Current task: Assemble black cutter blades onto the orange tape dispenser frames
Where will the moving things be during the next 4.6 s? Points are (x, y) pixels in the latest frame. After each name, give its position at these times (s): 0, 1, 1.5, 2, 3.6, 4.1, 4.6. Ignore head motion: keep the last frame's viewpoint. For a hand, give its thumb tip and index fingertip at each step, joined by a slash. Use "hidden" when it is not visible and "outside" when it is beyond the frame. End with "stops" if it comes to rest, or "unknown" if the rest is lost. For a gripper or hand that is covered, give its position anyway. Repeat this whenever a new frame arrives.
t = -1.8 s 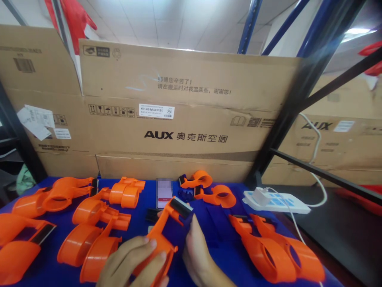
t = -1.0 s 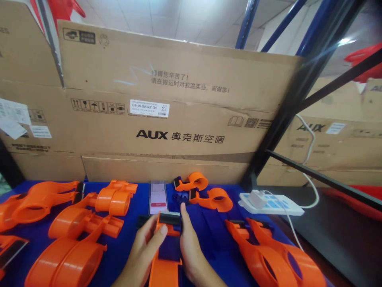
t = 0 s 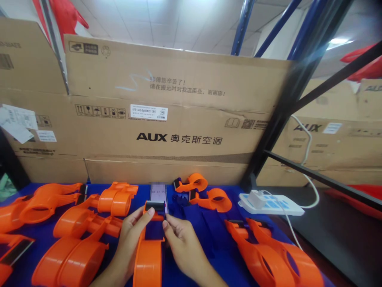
orange tape dispenser frame: (149, 250) (134, 242) (139, 244) (152, 250) (153, 255) (155, 257) (152, 253)
blue plastic flap: (155, 230) (210, 195) (207, 211) (213, 218) stops
small blue end clip: (166, 207) hidden hidden (167, 210) (163, 219) (180, 220) (188, 202)
black cutter plate: (155, 206) (138, 197) (142, 199) (156, 212) hidden (160, 222) (153, 213)
silver serrated blade: hidden hidden hidden hidden hidden (160, 217) (151, 208)
left hand: (155, 208)/(156, 205) (136, 199)/(138, 206) (142, 200)/(140, 208) (155, 213)/(155, 213) unknown
right hand: (161, 217)/(154, 231) (215, 196)/(213, 185) (219, 214)/(210, 196) (177, 219)/(175, 199) (169, 229)/(164, 205) (179, 219)/(169, 212) (188, 204)/(184, 198)

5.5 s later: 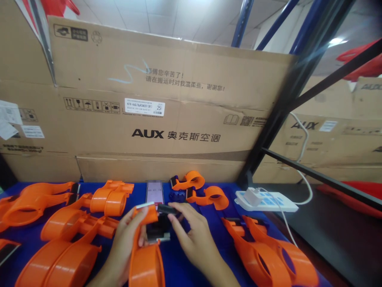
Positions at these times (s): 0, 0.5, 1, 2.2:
orange tape dispenser frame: (144, 254) (132, 249) (142, 257) (127, 250)
black cutter plate: (168, 210) (175, 229) (164, 227) hidden
silver serrated blade: (145, 205) (130, 198) (149, 210) hidden
left hand: (147, 206)/(151, 215) (133, 198)/(144, 201) (152, 210)/(151, 219) (124, 196)/(135, 197)
right hand: (173, 215)/(168, 205) (177, 232)/(173, 229) (171, 222)/(164, 221) (150, 257)/(153, 254)

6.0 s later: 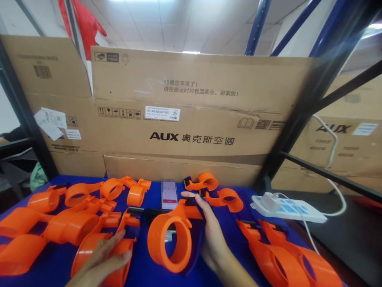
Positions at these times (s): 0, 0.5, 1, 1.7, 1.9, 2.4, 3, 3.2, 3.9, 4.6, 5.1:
orange tape dispenser frame: (172, 233) (175, 251) (183, 244) (168, 237) (169, 238) (167, 238) (167, 236) (169, 240) (178, 241) (176, 243) (167, 243)
blue plastic flap: hidden hidden (188, 227) (171, 216) (172, 217) (174, 215) (222, 195) (225, 209) (228, 215) stops
small blue end clip: hidden hidden hidden (176, 201) (177, 201) (176, 199) (169, 198) (174, 204) (181, 205) (182, 207) (179, 207)
black cutter plate: (191, 202) (187, 206) (186, 204) (167, 199) (167, 199) (165, 198) (160, 197) (164, 203) (171, 206) stops
right hand: (196, 194)/(186, 193) (192, 204)/(178, 199) (199, 190)/(184, 191) (177, 208)/(182, 221) (178, 209)/(185, 223) (181, 206)/(182, 221) (228, 197)/(224, 186) (233, 211)/(230, 202) (184, 219)/(181, 198) (185, 216)/(177, 201) (185, 216)/(180, 194)

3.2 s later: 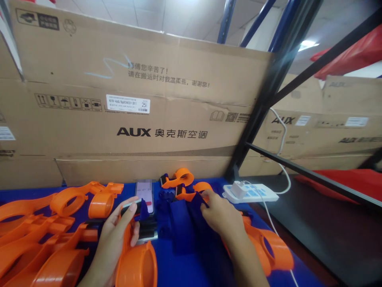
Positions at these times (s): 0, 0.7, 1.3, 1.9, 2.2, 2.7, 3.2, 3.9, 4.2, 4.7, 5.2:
orange tape dispenser frame: (135, 255) (144, 256) (142, 258) (129, 263) (132, 261) (142, 260) (137, 258) (139, 260) (137, 263) (111, 269) (129, 261)
blue plastic flap: (198, 204) (198, 213) (198, 213) (198, 213) (198, 213) (198, 213) hidden hidden hidden hidden hidden
small blue end clip: (144, 209) (150, 209) (151, 212) (147, 213) (147, 213) (154, 219) (179, 197) hidden hidden hidden hidden
black cutter plate: (131, 210) (139, 213) (139, 214) (139, 215) (140, 215) (140, 216) (135, 210) (141, 215) (144, 213) (146, 221) hidden
left hand: (135, 202)/(137, 198) (146, 209)/(145, 205) (146, 210)/(145, 213) (142, 204)/(147, 230) (143, 204)/(146, 224) (149, 214)/(149, 210) (141, 205)/(140, 210) (147, 210)/(147, 211) (146, 208)/(147, 210) (120, 219)/(125, 214) (135, 208)/(138, 208)
right hand: (205, 204)/(203, 195) (152, 227)/(150, 202) (154, 222)/(145, 206) (153, 223)/(147, 199) (152, 225)/(148, 200) (160, 223)/(149, 203) (176, 196)/(173, 194) (157, 212)/(152, 201) (155, 215)/(148, 207) (151, 223)/(148, 219) (158, 210)/(149, 205)

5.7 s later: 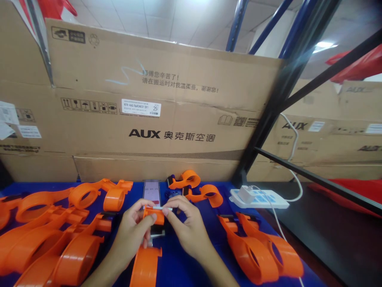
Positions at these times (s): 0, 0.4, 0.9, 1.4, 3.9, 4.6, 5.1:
orange tape dispenser frame: (145, 257) (113, 241) (123, 250) (141, 238) hidden hidden hidden
orange tape dispenser frame: (81, 249) (81, 249) (81, 249) (81, 249) (159, 250) (138, 251) (139, 256)
blue plastic flap: hidden hidden hidden hidden (165, 231) (145, 234) (145, 239)
black cutter plate: (108, 215) hidden hidden hidden (171, 206) (145, 209) (144, 213)
silver serrated blade: (160, 208) (146, 238) hidden hidden hidden hidden hidden
left hand: (156, 210)/(154, 207) (115, 193)/(119, 189) (124, 196)/(130, 199) (133, 190)/(136, 203) (125, 251)/(136, 232) (141, 211)/(143, 204) (144, 213)/(148, 208)
right hand: (166, 206)/(165, 209) (154, 232)/(153, 234) (145, 250)/(149, 253) (154, 234)/(149, 215) (172, 201)/(165, 203) (149, 219)/(153, 220) (157, 235)/(155, 240)

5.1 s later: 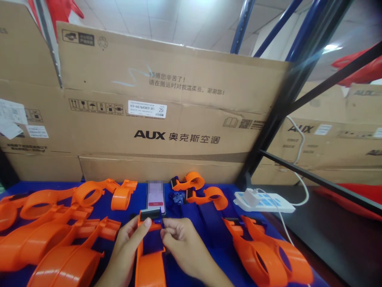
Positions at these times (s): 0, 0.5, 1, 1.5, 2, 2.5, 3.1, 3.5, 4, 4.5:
orange tape dispenser frame: (149, 259) (145, 264) (141, 269) (153, 261) (154, 266) (144, 271) (144, 270) (151, 268) (144, 265) (146, 267)
blue plastic flap: (153, 242) (151, 242) (193, 206) (191, 212) (191, 212) (191, 212) (191, 212) (191, 212) hidden hidden
small blue end clip: (162, 217) (162, 220) (162, 223) (161, 215) (161, 225) (159, 227) (158, 227) (162, 234) (189, 203) hidden
black cutter plate: (150, 215) (150, 218) (150, 220) (150, 215) (150, 224) (148, 220) (148, 221) (152, 227) (147, 219) (151, 224)
right hand: (164, 238)/(162, 243) (159, 232)/(158, 236) (197, 206)/(196, 194) (164, 230)/(161, 204) (165, 231)/(155, 223) (158, 237)/(157, 209) (161, 237)/(158, 209) (167, 238)/(159, 216) (188, 204)/(186, 214) (183, 214)/(177, 209)

